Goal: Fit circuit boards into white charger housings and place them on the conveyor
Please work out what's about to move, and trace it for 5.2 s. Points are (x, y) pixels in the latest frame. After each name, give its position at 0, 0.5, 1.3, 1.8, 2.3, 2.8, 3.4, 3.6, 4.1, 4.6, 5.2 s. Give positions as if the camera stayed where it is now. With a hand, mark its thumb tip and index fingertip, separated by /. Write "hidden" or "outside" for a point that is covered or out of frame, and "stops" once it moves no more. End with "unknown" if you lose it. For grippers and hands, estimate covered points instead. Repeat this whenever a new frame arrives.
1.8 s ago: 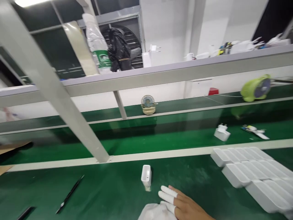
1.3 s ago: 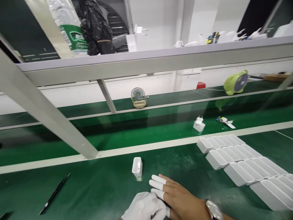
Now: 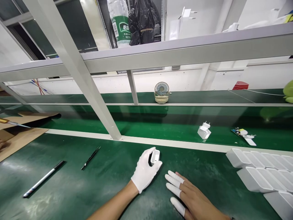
white charger housing: (155, 157) (156, 159) (158, 160) (155, 159) (153, 161) (154, 164) (159, 172) (162, 175) (163, 179) (163, 181) (163, 182)
circuit board with white plug cap: (243, 135) (243, 135) (243, 135) (243, 135) (193, 132) (170, 169) hidden hidden hidden hidden hidden
left hand: (157, 162)/(155, 149) (159, 164)/(155, 150) (161, 165)/(161, 152) (158, 164)/(155, 148) (157, 167)/(153, 150) (160, 174)/(154, 151) (161, 179)/(160, 157) (165, 183)/(162, 161) (167, 186)/(164, 165) (168, 189)/(167, 169) (169, 188)/(168, 170)
right hand: (176, 198)/(165, 183) (175, 198)/(164, 182) (175, 197)/(167, 183) (187, 162)/(184, 150) (192, 133)/(198, 129) (181, 162)/(181, 146) (187, 191)/(182, 177) (186, 194)/(181, 179) (184, 197)/(181, 180) (182, 198)/(178, 178) (183, 196)/(177, 177)

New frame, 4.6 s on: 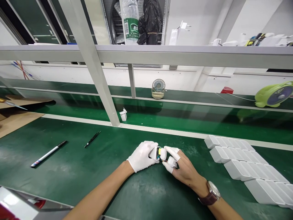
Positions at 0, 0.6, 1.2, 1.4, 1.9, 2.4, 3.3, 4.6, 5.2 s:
white charger housing: (154, 153) (155, 154) (157, 155) (156, 155) (159, 156) (160, 157) (159, 153) (157, 153) (159, 153)
circuit board with white plug cap: (165, 155) (165, 153) (165, 153) (160, 153) (157, 138) (159, 136) (153, 135) (152, 129) (153, 130)
left hand: (158, 160)/(158, 145) (158, 159)/(159, 146) (164, 164)/(162, 148) (163, 162)/(163, 153) (160, 151)/(163, 152) (160, 154)/(162, 150) (156, 150)/(157, 143) (153, 148)/(155, 145) (160, 159)/(161, 145)
right hand: (168, 163)/(166, 148) (168, 162)/(165, 148) (165, 164)/(165, 149) (166, 166)/(167, 147) (167, 163)/(163, 155) (167, 162)/(161, 155) (161, 159)/(156, 152) (161, 160)/(157, 148) (165, 149)/(160, 147)

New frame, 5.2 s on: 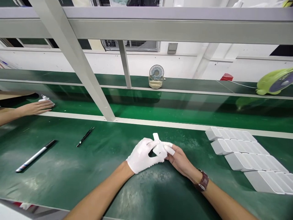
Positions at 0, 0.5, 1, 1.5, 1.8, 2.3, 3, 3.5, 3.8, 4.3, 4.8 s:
white charger housing: (160, 150) (155, 152) (151, 151) (164, 149) (169, 148) (163, 153) (149, 156) (115, 209) (147, 162) (166, 152) (167, 135)
circuit board with white plug cap: (156, 138) (153, 140) (155, 142) (156, 146) (169, 137) (156, 141) (143, 149) (103, 205) (142, 157) (165, 150) (166, 132)
left hand: (161, 157)/(161, 142) (163, 162)/(159, 141) (154, 154)/(147, 132) (153, 152)/(151, 135) (158, 159)/(155, 135) (162, 156)/(161, 141) (163, 158)/(158, 139) (163, 172)/(162, 157) (160, 157)/(156, 149) (158, 157)/(157, 150) unknown
right hand: (166, 146)/(160, 143) (166, 148)/(161, 143) (167, 153)/(164, 146) (163, 156)/(160, 144) (164, 149)/(161, 140) (167, 146)/(161, 150) (166, 149)/(161, 147) unknown

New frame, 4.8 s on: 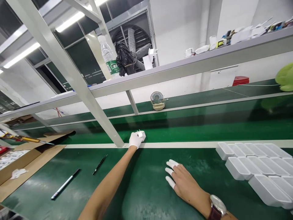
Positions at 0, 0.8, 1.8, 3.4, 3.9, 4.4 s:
white charger housing: (126, 154) (110, 137) stops
circuit board with white plug cap: (120, 158) (75, 138) stops
white charger housing: (222, 152) (222, 152) (230, 148) (148, 154) stops

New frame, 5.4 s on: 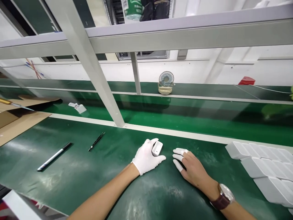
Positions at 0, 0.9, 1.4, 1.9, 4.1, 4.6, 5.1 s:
white charger housing: (157, 149) (157, 153) (158, 156) (146, 144) (150, 144) stops
left hand: (163, 158)/(157, 139) (162, 163)/(161, 144) (163, 171)/(164, 152) (150, 149)/(146, 134) unknown

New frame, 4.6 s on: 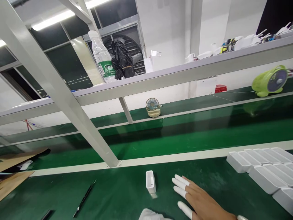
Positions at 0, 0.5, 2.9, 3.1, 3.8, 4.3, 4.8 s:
right hand: (184, 201)/(172, 188) (183, 203)/(173, 189) (186, 211)/(180, 207) (186, 211)/(182, 209) (196, 210)/(175, 200) (188, 207)/(178, 201) (189, 209)/(181, 206)

